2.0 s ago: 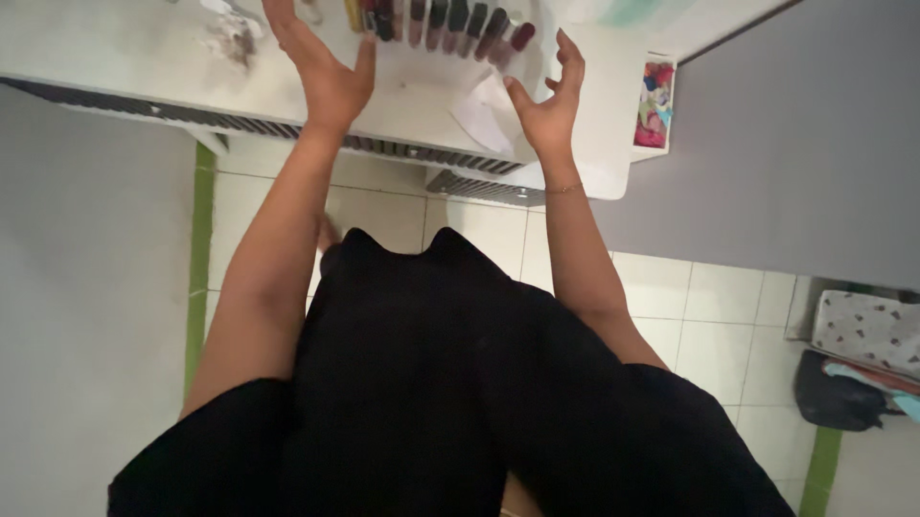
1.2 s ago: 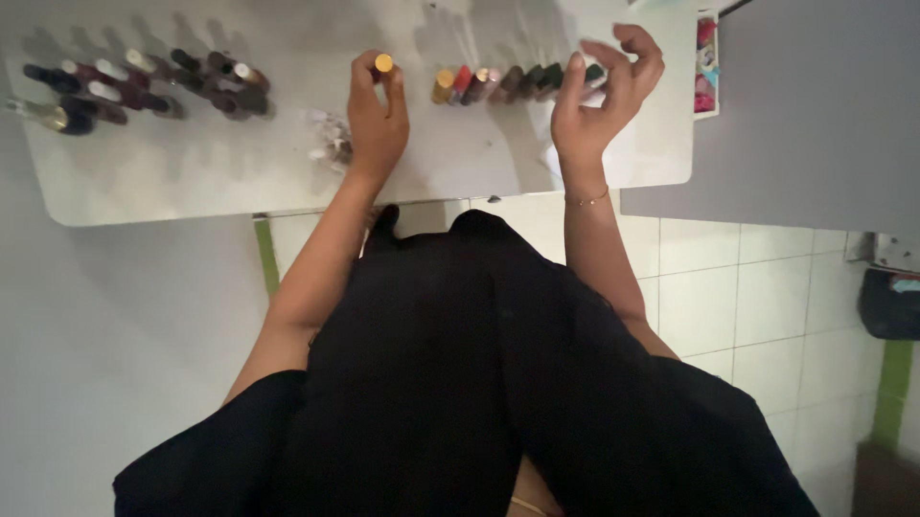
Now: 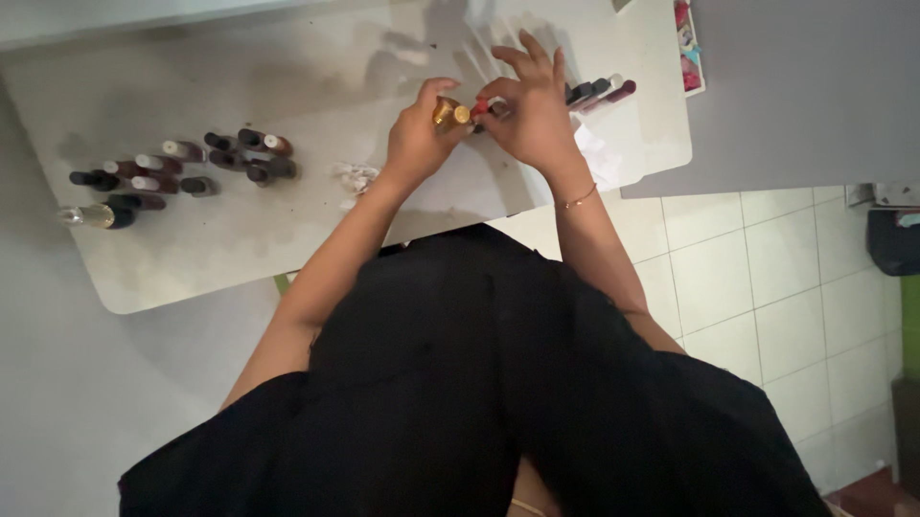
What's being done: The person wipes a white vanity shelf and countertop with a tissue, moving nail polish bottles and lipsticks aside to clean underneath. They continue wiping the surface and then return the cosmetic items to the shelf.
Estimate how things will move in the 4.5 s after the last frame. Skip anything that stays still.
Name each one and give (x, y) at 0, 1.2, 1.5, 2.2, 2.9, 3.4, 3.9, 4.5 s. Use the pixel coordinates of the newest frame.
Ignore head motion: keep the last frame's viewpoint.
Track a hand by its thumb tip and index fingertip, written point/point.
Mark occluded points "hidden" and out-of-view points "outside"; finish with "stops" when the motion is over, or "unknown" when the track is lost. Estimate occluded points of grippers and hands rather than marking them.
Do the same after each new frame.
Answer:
bunch of maroon and pink lip glosses: (497, 112) (497, 112) (497, 112) (490, 84) outside hidden hidden hidden
bunch of black-capped lip creams: (597, 95) (597, 95) (597, 95) (597, 95) (597, 95) (597, 95) (597, 95) (549, 83)
left hand: (469, 126)/(451, 85) outside unknown
right hand: (482, 120)/(484, 105) outside (507, 45)/outside (494, 88)/(493, 72) outside outside outside (538, 100)/(541, 60)

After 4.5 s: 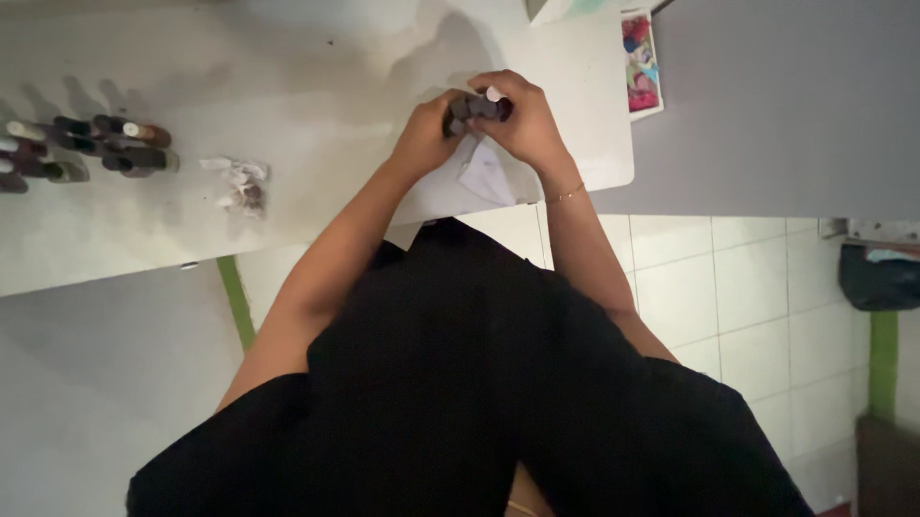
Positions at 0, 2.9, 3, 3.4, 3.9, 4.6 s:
white wiping tissue: (486, 175) (486, 175) (486, 175) (482, 139) (536, 102) (542, 98)
right hand: (473, 124)/(476, 85) outside (486, 47)/(497, 20) (470, 170)/(481, 148) (545, 118)/(539, 101) (546, 103)/(537, 90)

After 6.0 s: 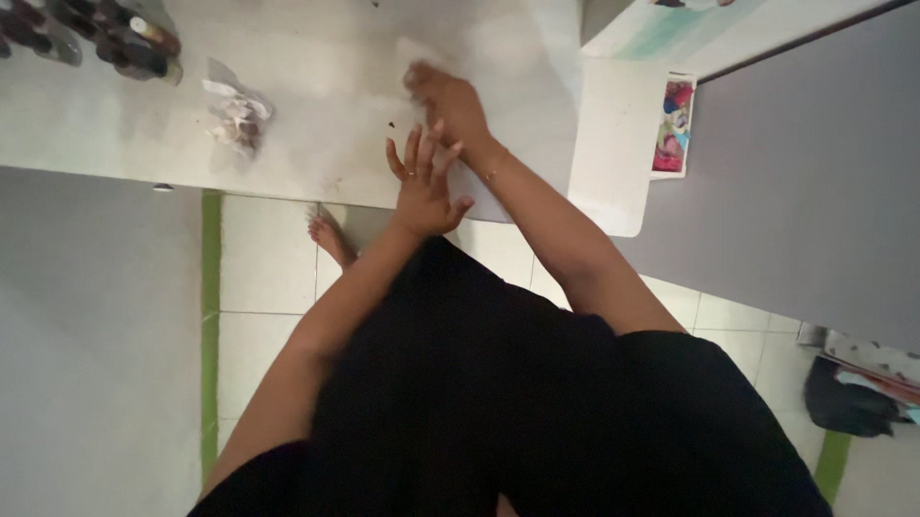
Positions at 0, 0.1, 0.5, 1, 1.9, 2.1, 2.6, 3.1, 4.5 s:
white wiping tissue: (415, 60) (447, 46) hidden hidden hidden hidden outside hidden hidden
left hand: (474, 196)/(457, 145) (475, 196)/(458, 144) (478, 194)/(462, 144) (486, 196)/(473, 147) (495, 195)/(484, 147) (498, 196)/(486, 146) (497, 192)/(484, 142) (499, 188)/(487, 137) (490, 181)/(473, 131)
right hand: (445, 95)/(429, 75) (463, 76)/(450, 57) (476, 18)/outside unknown

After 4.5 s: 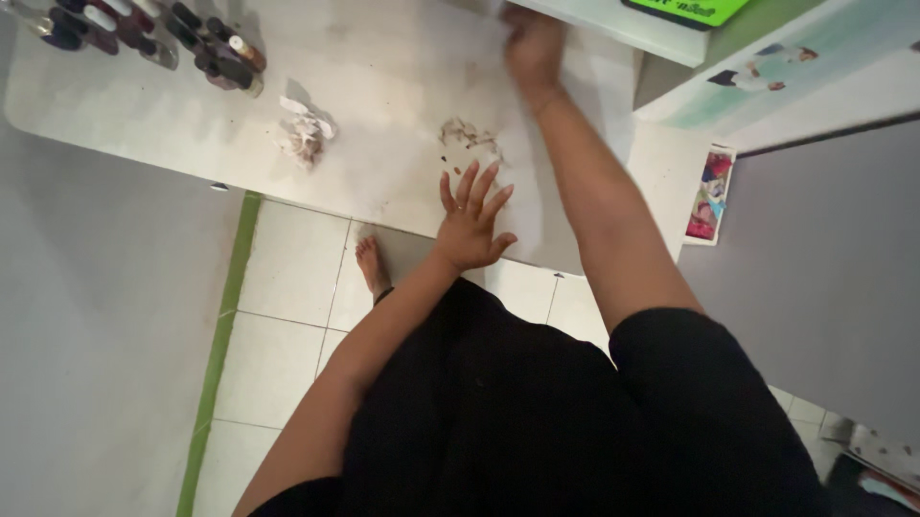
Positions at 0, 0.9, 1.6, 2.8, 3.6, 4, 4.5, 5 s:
white wiping tissue: hidden hidden (500, 154) (452, 172) (367, 170) (561, 195) (482, 167) (406, 139)
left hand: (518, 233)/(509, 184) (526, 234)/(517, 187) (502, 260)/(499, 214) (293, 186)/(261, 142) (304, 182)/(283, 143) (315, 182)/(293, 144) (317, 177)/(295, 134) (318, 156)/(285, 114)
right hand: (521, 29)/(510, 19) (618, 48)/(625, 32) (510, 174)/(506, 155) (449, 198)/(446, 176) (371, 212)/(361, 185) (549, 211)/(546, 204) (554, 174)/(554, 172) (413, 169)/(403, 157)

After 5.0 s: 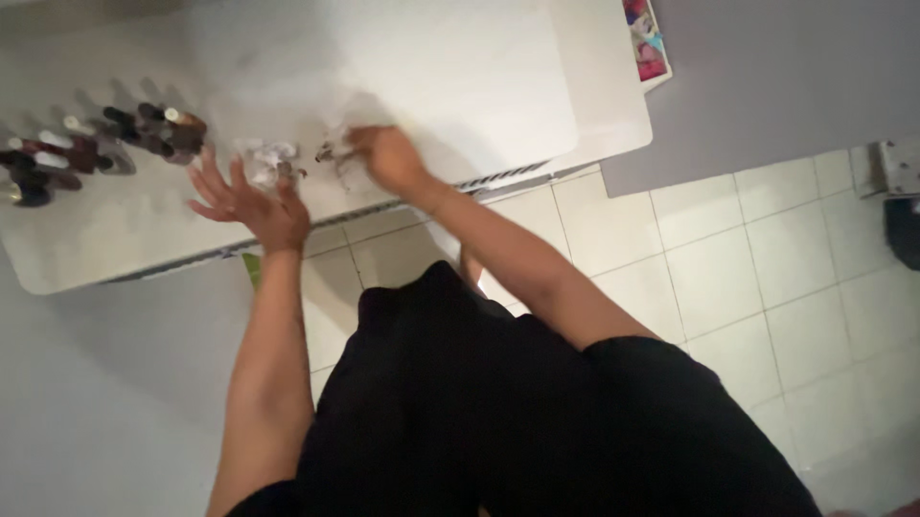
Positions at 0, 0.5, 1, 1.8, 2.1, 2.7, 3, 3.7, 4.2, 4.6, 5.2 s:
white wiping tissue: (349, 126) (399, 74) (389, 81) (373, 93) (502, 18) (480, 36) (354, 108) (337, 75) (279, 66) (266, 44) (245, 12)
left hand: (285, 172)/(238, 148) (429, 153)/(402, 128) (434, 155)/(413, 126) (431, 155)/(414, 128) (434, 158)/(417, 130) (317, 180)/(285, 160) (295, 183)/(258, 158) (301, 190)/(272, 155) stops
right hand: (370, 150)/(356, 145) (416, 97)/(410, 88) outside (402, 103)/(377, 98) (507, 42)/(497, 36) (484, 63)/(471, 48) (383, 139)/(369, 127) (357, 96)/(352, 81) (314, 93)/(300, 82) outside (261, 39)/(243, 31)

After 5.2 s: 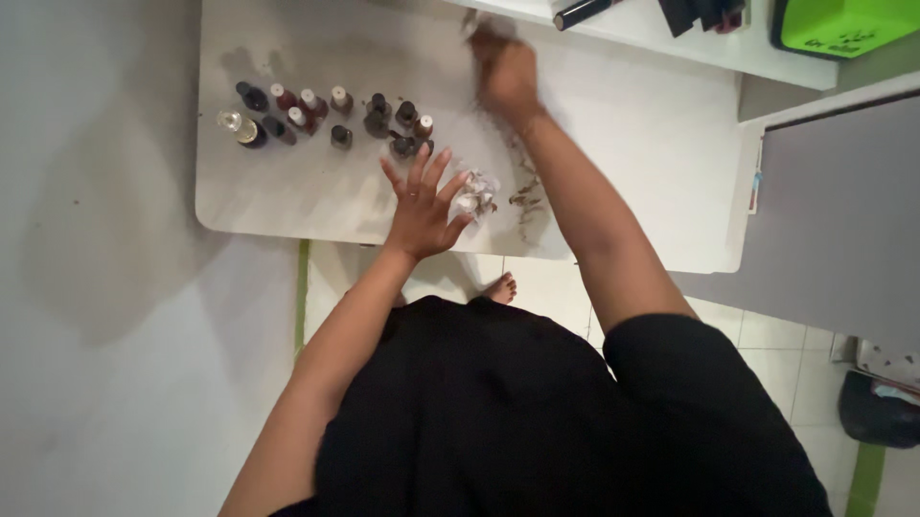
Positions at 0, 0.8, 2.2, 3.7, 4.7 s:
white wiping tissue: (486, 27) (455, 84) (494, 155) (586, 172) (574, 160)
crumpled dirty tissue: (473, 194) (473, 194) (473, 194) (512, 203) (478, 193)
left hand: (473, 214)/(465, 175) (477, 220)/(470, 174) (484, 216)/(479, 178) (497, 213)/(512, 182) (477, 206)/(477, 160)
right hand: (487, 56)/(473, 42) (485, 117)/(472, 107) (528, 160)/(507, 155) (598, 205)/(589, 183) (562, 188)/(554, 171)

